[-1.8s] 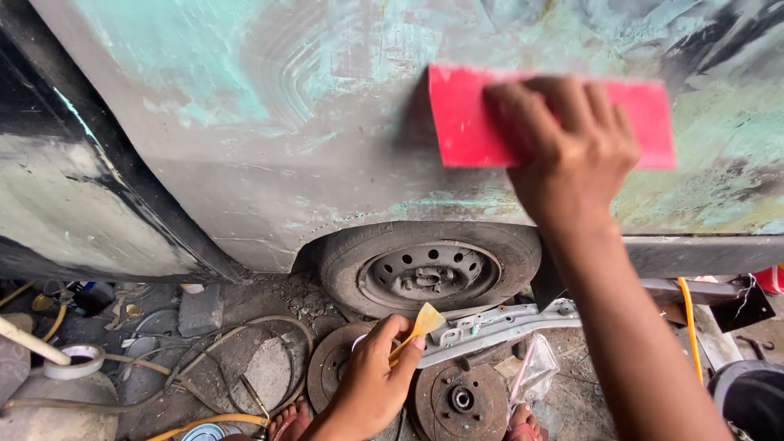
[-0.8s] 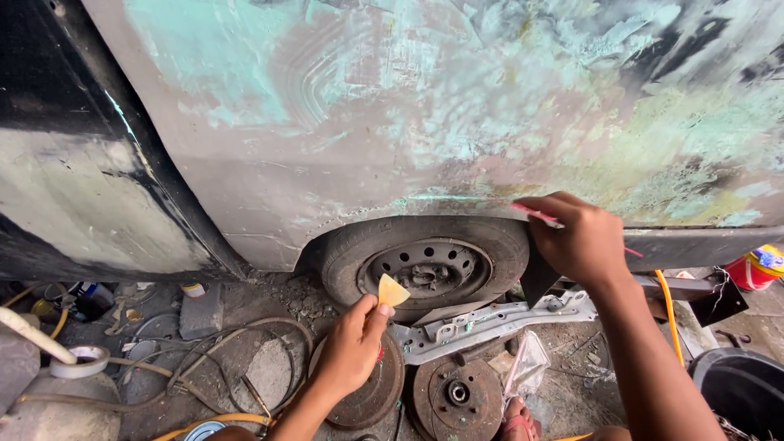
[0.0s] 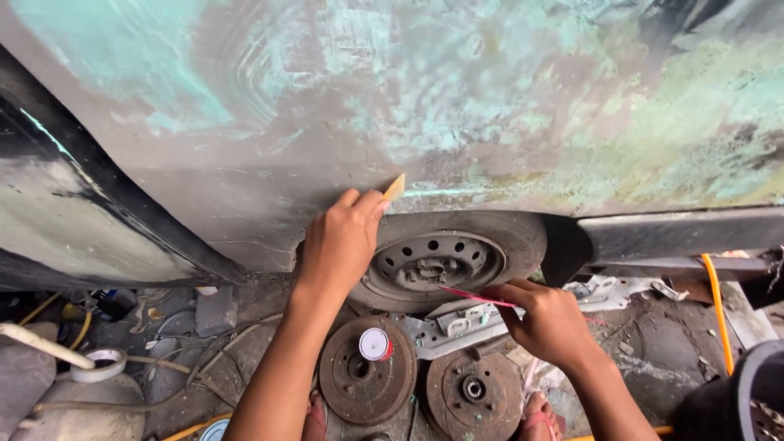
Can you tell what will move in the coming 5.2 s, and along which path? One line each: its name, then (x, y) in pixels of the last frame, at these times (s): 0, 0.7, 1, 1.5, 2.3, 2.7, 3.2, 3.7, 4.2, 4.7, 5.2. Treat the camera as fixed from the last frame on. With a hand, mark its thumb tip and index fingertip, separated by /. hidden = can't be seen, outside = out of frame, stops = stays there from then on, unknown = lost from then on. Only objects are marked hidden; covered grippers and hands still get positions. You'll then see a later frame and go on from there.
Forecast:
wide red rectangular putty spreader: (508, 304) (511, 310) (520, 314) (519, 318) (519, 320) (521, 320) (520, 320) (512, 323) (494, 324) stops
small yellow plastic scraper: (393, 191) (393, 195) (390, 217) (398, 214) (408, 214) (427, 213) (454, 212) (520, 218) (401, 214) (436, 211) (439, 209)
left hand: (380, 208)/(380, 204) (381, 210)/(380, 205) (387, 234)/(368, 223) (395, 226)/(373, 217) (404, 222)/(380, 215) (425, 223)/(400, 214) (450, 223)/(429, 212) (517, 229)/(491, 218) (400, 231)/(377, 225) (432, 224)/(410, 215) (436, 216)/(409, 212)
right hand: (512, 311)/(484, 294) (516, 319)/(480, 299) (513, 316)/(486, 303) (508, 321)/(488, 306) (507, 323)/(485, 306) (509, 324)/(489, 308) (507, 324)/(488, 309) (498, 324)/(483, 316) (490, 327)/(476, 321) (495, 326)/(479, 320) (496, 327)/(487, 327)

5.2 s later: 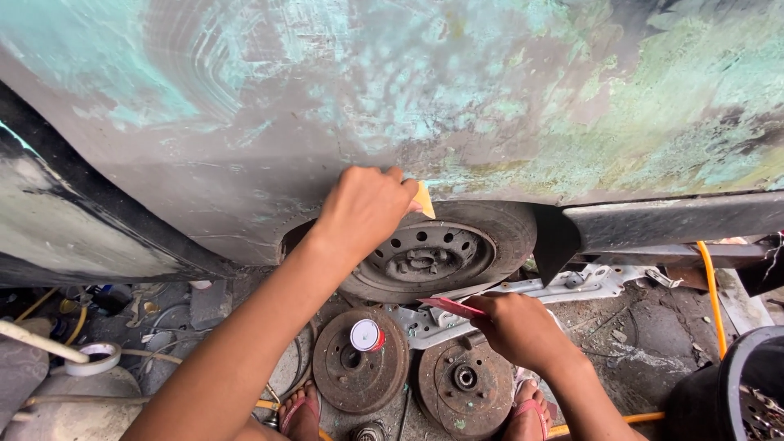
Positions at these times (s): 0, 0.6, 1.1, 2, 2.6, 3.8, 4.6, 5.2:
wide red rectangular putty spreader: (483, 314) (481, 313) (475, 315) (461, 317) (465, 319) (460, 319) (464, 315) (484, 326)
small yellow plastic scraper: (421, 200) (425, 200) (429, 202) (363, 207) (370, 203) (402, 198) (499, 200) (543, 209)
left hand: (418, 206)/(391, 202) (419, 210)/(397, 199) (425, 212)/(402, 204) (361, 219)/(340, 219) (369, 213)/(346, 205) (400, 208)/(378, 201) (493, 216)/(487, 219) (531, 214)/(539, 237)
right hand: (480, 318)/(472, 318) (480, 320)/(472, 316) (478, 322)/(464, 315) (465, 325)/(461, 324) (470, 328)/(462, 325) (460, 330)/(456, 326) (467, 326)/(470, 327) (484, 331)/(481, 330)

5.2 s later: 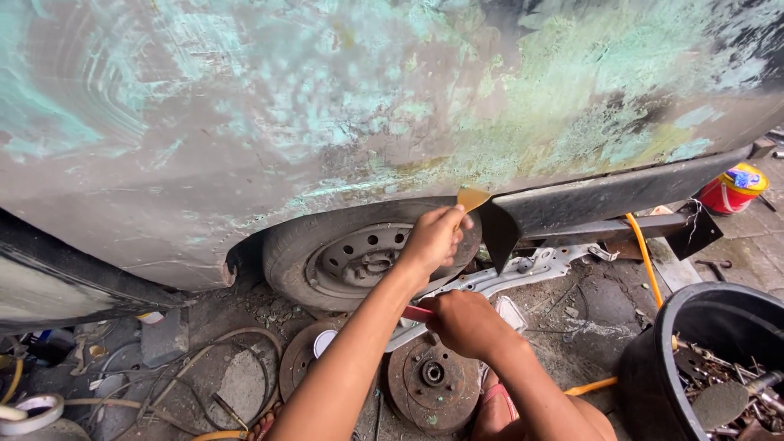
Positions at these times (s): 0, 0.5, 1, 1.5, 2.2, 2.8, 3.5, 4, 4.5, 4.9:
wide red rectangular putty spreader: (434, 318) (419, 318) (413, 318) (400, 325) (391, 327) (386, 328) (378, 329) (385, 329) (397, 332) (394, 332)
small yellow plastic scraper: (469, 201) (330, 232) (227, 238) (253, 241) (269, 245) (267, 240) (221, 254) (213, 253) (206, 254) (180, 251)
left hand: (458, 206)/(469, 227) (336, 250)/(330, 255) (221, 256)/(238, 266) (259, 255)/(279, 252) (274, 253)/(290, 261) (271, 248)/(290, 257) (220, 259)/(246, 268) (210, 260)/(232, 280) (201, 261)/(217, 276) (179, 259)/(179, 276)
right hand: (433, 323)/(432, 323) (426, 323)/(423, 328) (424, 325)/(423, 331) (405, 334)/(412, 335) (396, 333)/(397, 335) (392, 332)/(397, 338) (385, 333)/(387, 339) (391, 334)/(395, 338) (399, 337)/(411, 347) (396, 340)/(412, 342)

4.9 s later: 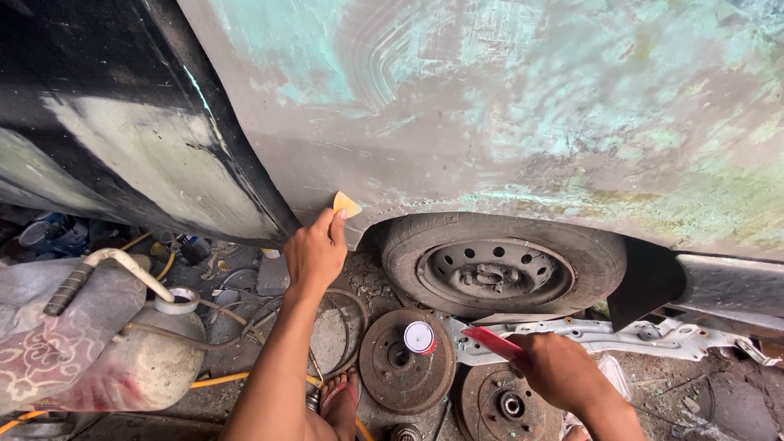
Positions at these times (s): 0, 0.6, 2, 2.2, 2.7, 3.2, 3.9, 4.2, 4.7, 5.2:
wide red rectangular putty spreader: (510, 350) (509, 352) (508, 354) (508, 352) (546, 317) (549, 314) (564, 314) (528, 316) (619, 237) outside
small yellow plastic scraper: (343, 207) (343, 206) (348, 209) (374, 194) (445, 243) (465, 260) (460, 262) (473, 275) (462, 264) (460, 279)
left hand: (342, 214)/(335, 229) (340, 212)/(338, 225) (345, 212)/(352, 227) (372, 203)/(380, 208) (435, 251)/(453, 276) (457, 275)/(474, 287) (448, 274)/(456, 302) (461, 286)/(466, 313) (452, 277)/(452, 291) (442, 293)/(438, 296)
right hand: (511, 359)/(526, 368) (514, 360)/(525, 367) (514, 363)/(522, 370) (514, 363)/(521, 373) (539, 330)/(527, 297) (533, 309)/(533, 309) (551, 303)/(552, 293) (520, 322)/(515, 318) (648, 244)/(610, 211) outside

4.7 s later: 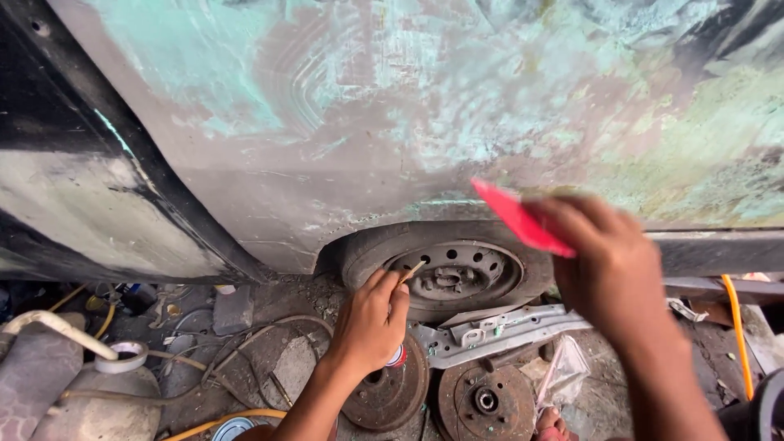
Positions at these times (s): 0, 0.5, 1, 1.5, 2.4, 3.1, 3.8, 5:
wide red rectangular putty spreader: (539, 228) (537, 3) (481, 189) outside (480, 107) (542, 226) (560, 41) (466, 370)
small yellow plastic scraper: (412, 272) (411, 287) (418, 294) (424, 310) (381, 312) (398, 369) (419, 340) outside
left hand: (403, 286)/(406, 300) (396, 303)/(393, 307) (403, 310)/(403, 307) (407, 321)/(411, 317) (366, 327)/(367, 336) (384, 388)/(382, 406) (405, 354)/(404, 364) (442, 63)/outside
right hand: (564, 231)/(528, 205) outside (452, 191)/(424, 170) outside (451, 108)/(414, 79) (518, 233)/(478, 205) (538, 3)/outside (483, 381)/(446, 356)

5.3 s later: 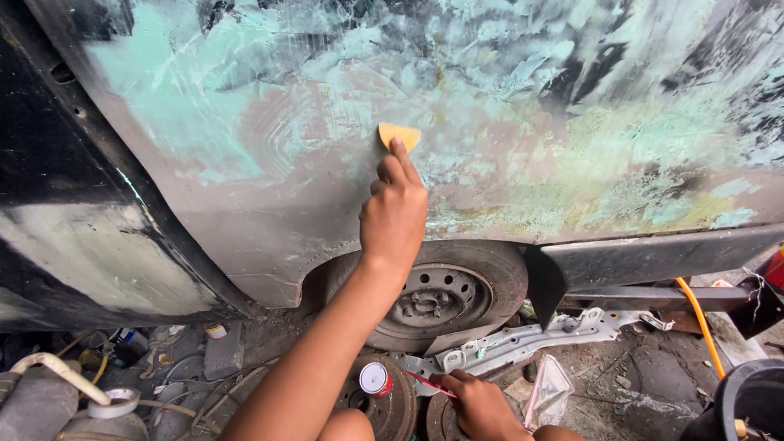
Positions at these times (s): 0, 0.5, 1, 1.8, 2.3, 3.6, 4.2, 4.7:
wide red rectangular putty spreader: (451, 392) (459, 398) (479, 373) (450, 97) (451, 213) (468, 301) (477, 349) (463, 338)
small yellow plastic scraper: (398, 138) (399, 217) (392, 364) (387, 389) (388, 407) (361, 396) (384, 360) (399, 364)
left hand: (380, 181)/(394, 143) (399, 242)/(396, 220) (385, 367)/(381, 385) (377, 393)/(372, 407) (383, 411)/(363, 431) (352, 407)/(348, 412) (374, 371)/(386, 391) (388, 371)/(395, 396)
right hand: (463, 399)/(432, 380) (463, 402)/(439, 385) (492, 384)/(462, 355) (419, 71)/(392, 63) (430, 217)/(399, 199) (486, 317)/(455, 283) (487, 335)/(487, 330) (474, 326)/(475, 322)

